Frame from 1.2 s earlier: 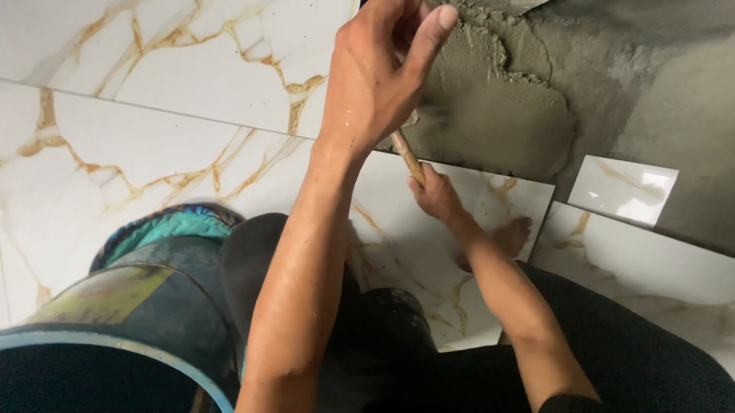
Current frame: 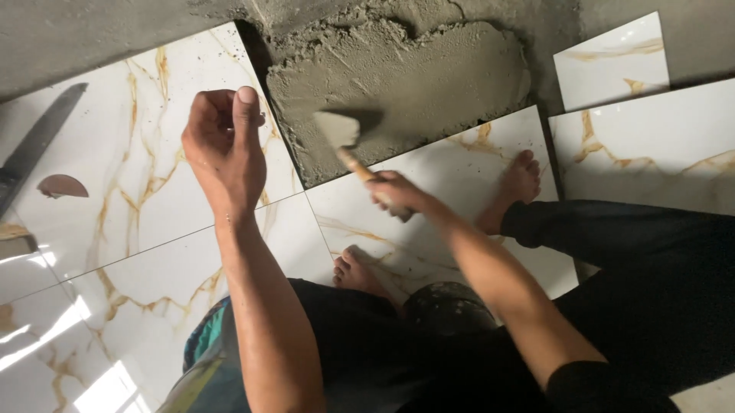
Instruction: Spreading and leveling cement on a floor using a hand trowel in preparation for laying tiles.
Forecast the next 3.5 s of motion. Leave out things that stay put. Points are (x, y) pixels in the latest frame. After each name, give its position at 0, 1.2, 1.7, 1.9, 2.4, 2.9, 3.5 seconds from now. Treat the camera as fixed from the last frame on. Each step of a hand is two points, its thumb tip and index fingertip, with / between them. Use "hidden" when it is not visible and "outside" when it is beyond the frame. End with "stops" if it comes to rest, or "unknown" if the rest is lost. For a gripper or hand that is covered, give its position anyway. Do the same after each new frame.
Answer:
hand trowel with wooden handle: (353, 162) (445, 124) (518, 98) (468, 104) (400, 126) (514, 103) (506, 115)
left hand: (243, 85)/(247, 106) (305, 85)/(286, 109) (307, 99)/(286, 119) (303, 95)/(292, 108) (288, 97)/(278, 120) (309, 96)/(292, 114) (317, 97)/(301, 114)
right hand: (369, 186)/(367, 190) (459, 152)/(456, 158) (507, 122)/(506, 128) (458, 131)/(459, 139) (414, 151)/(420, 164) (502, 120)/(500, 125) (495, 140)/(501, 140)

